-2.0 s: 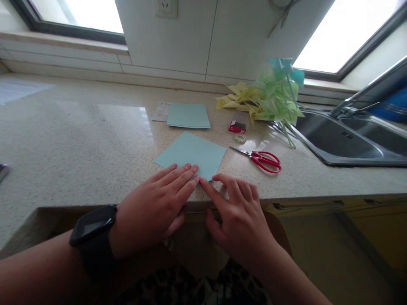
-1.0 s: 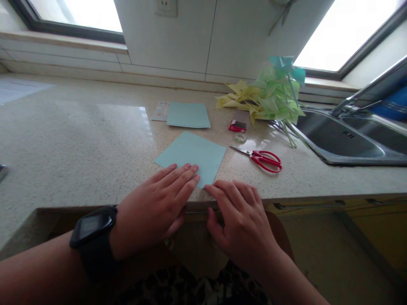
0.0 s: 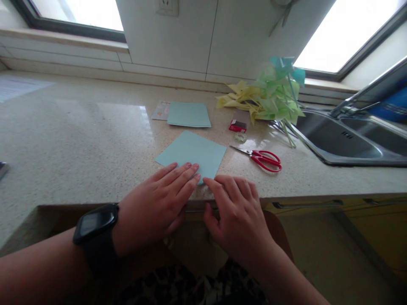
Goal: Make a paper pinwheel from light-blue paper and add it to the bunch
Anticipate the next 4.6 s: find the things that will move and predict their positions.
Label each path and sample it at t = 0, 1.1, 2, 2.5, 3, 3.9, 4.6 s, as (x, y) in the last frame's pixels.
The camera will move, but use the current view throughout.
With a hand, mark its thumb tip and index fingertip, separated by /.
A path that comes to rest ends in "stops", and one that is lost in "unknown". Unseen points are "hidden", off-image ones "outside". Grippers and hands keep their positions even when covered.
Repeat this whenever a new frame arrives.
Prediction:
right hand: (210, 201)/(205, 182) (218, 208)/(206, 191) (213, 203)/(204, 183) (211, 201)/(202, 177) (207, 202)/(201, 173) (206, 203)/(203, 169) (205, 206)/(201, 180)

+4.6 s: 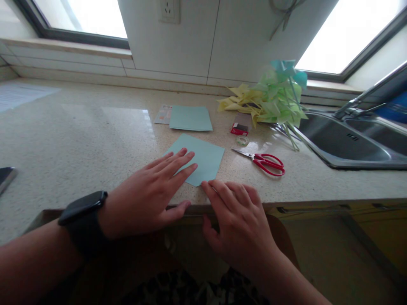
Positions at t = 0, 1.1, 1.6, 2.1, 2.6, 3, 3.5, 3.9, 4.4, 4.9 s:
light-blue square paper sheet: (193, 158) (194, 157) (194, 156) (192, 156) (192, 156) (191, 155) (192, 155) (192, 156) (198, 154) (202, 153)
left hand: (189, 202)/(199, 170) (189, 204)/(197, 171) (190, 204)/(195, 170) (190, 205)/(196, 171) (190, 204)/(195, 170) (189, 204)/(194, 172) (189, 204)/(194, 172) (188, 204)/(193, 171) (197, 203)/(200, 180) (198, 206)/(202, 181)
right hand: (207, 211)/(204, 185) (197, 214)/(200, 177) (198, 212)/(198, 178) (197, 211)/(195, 179) (196, 210)/(195, 178) (192, 212)/(194, 174) (193, 211)/(193, 174) (194, 206)/(192, 172) (209, 205)/(198, 179) (213, 207)/(199, 179)

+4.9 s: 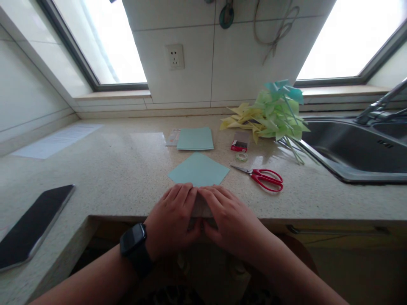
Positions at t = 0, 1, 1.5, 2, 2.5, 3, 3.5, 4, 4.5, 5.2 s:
light-blue square paper sheet: (199, 171) (207, 182) (207, 181) (207, 181) (207, 182) (207, 181) (206, 181) (206, 181) (206, 180) (209, 177)
left hand: (196, 218)/(200, 196) (207, 219)/(208, 205) (202, 221)/(208, 205) (202, 220)/(208, 203) (207, 221)/(209, 201) (209, 225)/(212, 201) (215, 224)/(218, 201) (218, 224)/(222, 201) (217, 222)/(221, 197) (217, 224)/(220, 192)
right hand: (207, 219)/(196, 194) (225, 223)/(214, 209) (225, 221)/(213, 208) (226, 220)/(212, 205) (226, 221)/(212, 205) (237, 202)/(223, 185) (235, 203)/(224, 189) stops

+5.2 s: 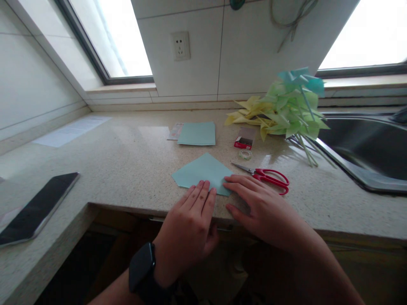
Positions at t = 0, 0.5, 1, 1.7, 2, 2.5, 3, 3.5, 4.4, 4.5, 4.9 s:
left hand: (211, 223)/(217, 190) (210, 223)/(217, 190) (212, 222)/(217, 187) (214, 224)/(217, 182) (214, 222)/(217, 181) (221, 224)/(217, 179) (223, 225)/(218, 178) (218, 221)/(212, 176) (190, 184)/(197, 181) (190, 184)/(198, 181) (194, 198)/(200, 194)
right hand: (229, 204)/(223, 186) (230, 205)/(222, 187) (228, 210)/(216, 191) (226, 209)/(217, 186) (226, 210)/(217, 184) (227, 211)/(216, 185) (225, 210)/(217, 183) (224, 209)/(217, 183) (225, 209)/(216, 182) (225, 210)/(216, 183) (228, 210)/(221, 192)

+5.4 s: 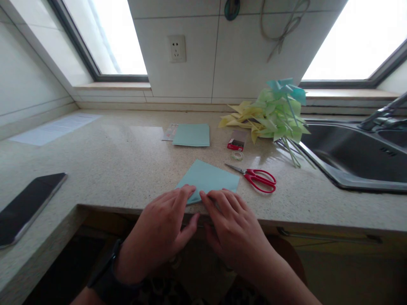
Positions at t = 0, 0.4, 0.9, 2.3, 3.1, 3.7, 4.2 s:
light-blue square paper sheet: (205, 181) (203, 182) (195, 173) (197, 179) stops
left hand: (195, 215)/(199, 194) (194, 212)/(195, 191) (190, 209)/(195, 189) (203, 200)/(203, 196) (208, 202)/(213, 187) (210, 204)/(213, 187) (207, 201)/(213, 187)
right hand: (210, 220)/(201, 195) (211, 226)/(201, 207) (214, 223)/(205, 198) (221, 231)/(209, 213) (224, 234)/(213, 214) (226, 233)/(213, 213) (225, 233)/(212, 211)

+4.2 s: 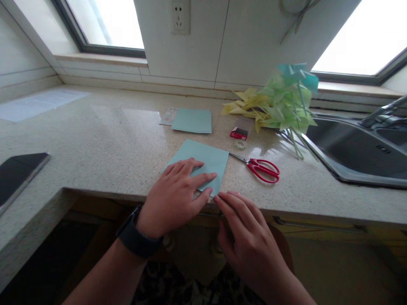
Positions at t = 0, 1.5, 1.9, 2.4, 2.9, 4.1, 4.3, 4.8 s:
left hand: (210, 189)/(215, 175) (205, 186)/(216, 174) (204, 187)/(216, 174) (205, 187)/(215, 175) (204, 188)/(215, 175) (202, 187)/(215, 174) stops
right hand: (226, 221)/(215, 199) (219, 210)/(210, 187) (224, 216)/(214, 196) (223, 213)/(213, 194) (219, 209)/(211, 188) (228, 216)/(214, 198) (227, 215)/(213, 196) (223, 209)/(210, 188)

